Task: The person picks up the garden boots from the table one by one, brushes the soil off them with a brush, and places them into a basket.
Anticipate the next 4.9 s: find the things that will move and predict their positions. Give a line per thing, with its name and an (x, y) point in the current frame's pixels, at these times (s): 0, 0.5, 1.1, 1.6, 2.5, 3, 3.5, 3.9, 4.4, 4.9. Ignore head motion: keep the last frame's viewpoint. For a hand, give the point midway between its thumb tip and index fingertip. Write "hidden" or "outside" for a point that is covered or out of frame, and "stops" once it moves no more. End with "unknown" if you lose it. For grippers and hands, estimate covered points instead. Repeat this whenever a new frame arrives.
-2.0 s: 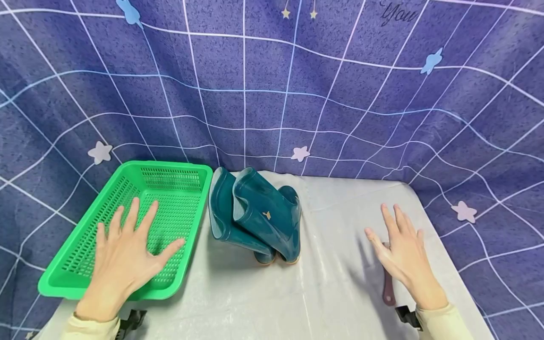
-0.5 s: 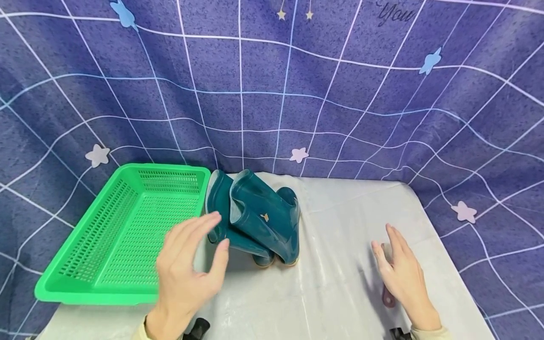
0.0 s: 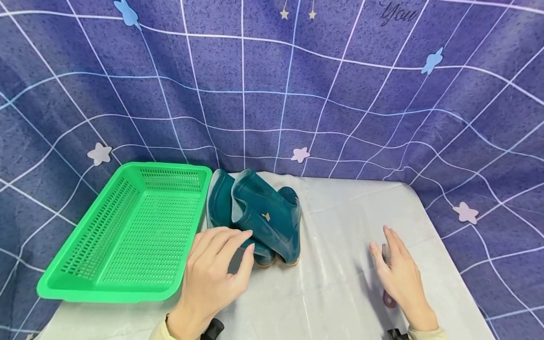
teal rubber boot: (228, 220) (224, 223) (217, 220) (214, 221) (208, 222) stops
pink scrub brush: (387, 257) (387, 257) (387, 257) (387, 257) (386, 268) (386, 260) (377, 241) (351, 241) (317, 235) (284, 233)
left hand: (245, 240) (230, 226) (236, 238) (242, 233) (234, 238) (235, 234) (237, 227) (236, 232) (235, 224) (236, 226)
right hand: (373, 235) (374, 241) (377, 245) (390, 261) (380, 278) (380, 268) (370, 243) (343, 238) (316, 237) (290, 240)

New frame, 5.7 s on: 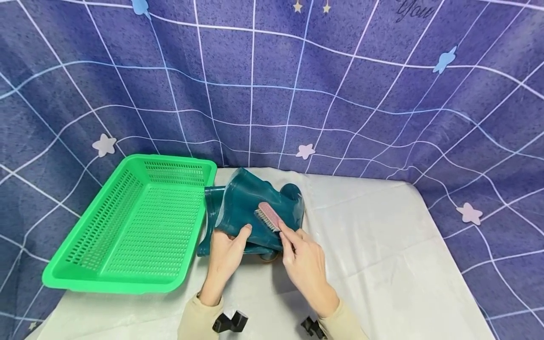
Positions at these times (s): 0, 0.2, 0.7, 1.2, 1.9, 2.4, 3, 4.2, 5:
pink scrub brush: (278, 225) (288, 226) (277, 222) (290, 225) (282, 224) (279, 223) (290, 222) (283, 226) (286, 227)
right hand: (274, 228) (284, 229) (275, 226) (285, 228) (278, 228) (276, 228) (285, 225) (280, 232) (283, 233)

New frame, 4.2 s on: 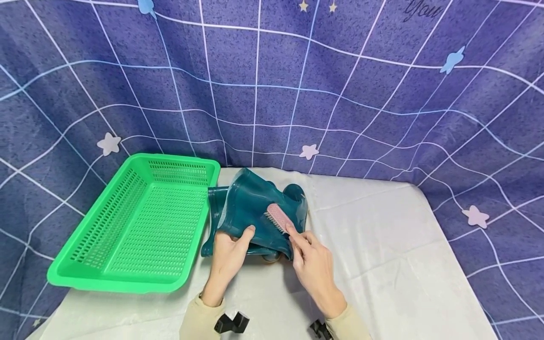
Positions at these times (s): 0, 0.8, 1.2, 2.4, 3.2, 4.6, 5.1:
pink scrub brush: (286, 227) (290, 227) (298, 227) (288, 227) (296, 225) (321, 229) (315, 239)
right hand: (284, 232) (286, 233) (293, 231) (288, 233) (292, 233) (314, 235) (309, 243)

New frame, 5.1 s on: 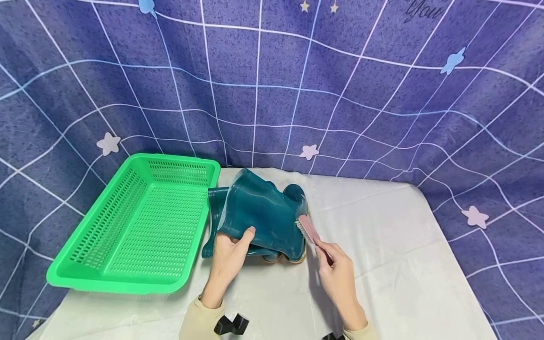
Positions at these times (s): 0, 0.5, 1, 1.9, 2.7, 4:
pink scrub brush: (315, 239) (326, 237) (326, 246) (321, 242) (323, 210) (319, 208)
right hand: (310, 244) (319, 243) (320, 249) (319, 247) (318, 211) (314, 208)

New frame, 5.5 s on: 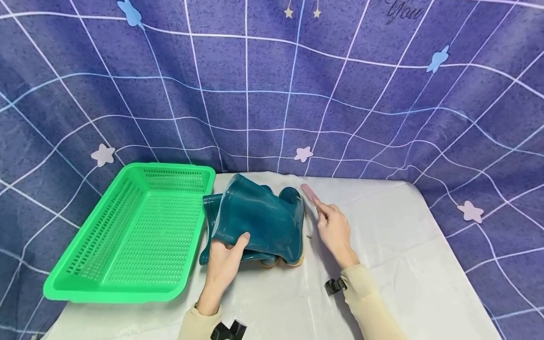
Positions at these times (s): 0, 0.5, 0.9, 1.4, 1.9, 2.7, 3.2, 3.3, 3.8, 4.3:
left hand: (236, 229) (237, 228) (239, 231) (236, 229) (236, 228) (234, 228) (235, 228) (234, 228) (218, 228) (221, 230)

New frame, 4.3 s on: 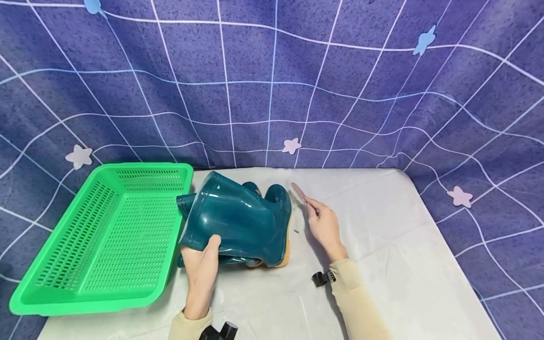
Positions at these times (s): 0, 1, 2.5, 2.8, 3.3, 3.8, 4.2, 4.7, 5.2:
teal rubber boot: (242, 224) (243, 223) (282, 212) (287, 220) (316, 229) (309, 225) (298, 220) stops
pink scrub brush: (305, 201) (308, 199) (345, 221) (351, 217) (369, 219) (363, 221) (355, 222) (333, 235) (324, 237)
left hand: (206, 230) (215, 235) (273, 230) (267, 221) (282, 208) (285, 199) (272, 190) (273, 181) (273, 180)
right hand: (299, 201) (303, 199) (340, 219) (347, 216) (359, 221) (356, 222) (352, 222) (326, 231) (319, 234)

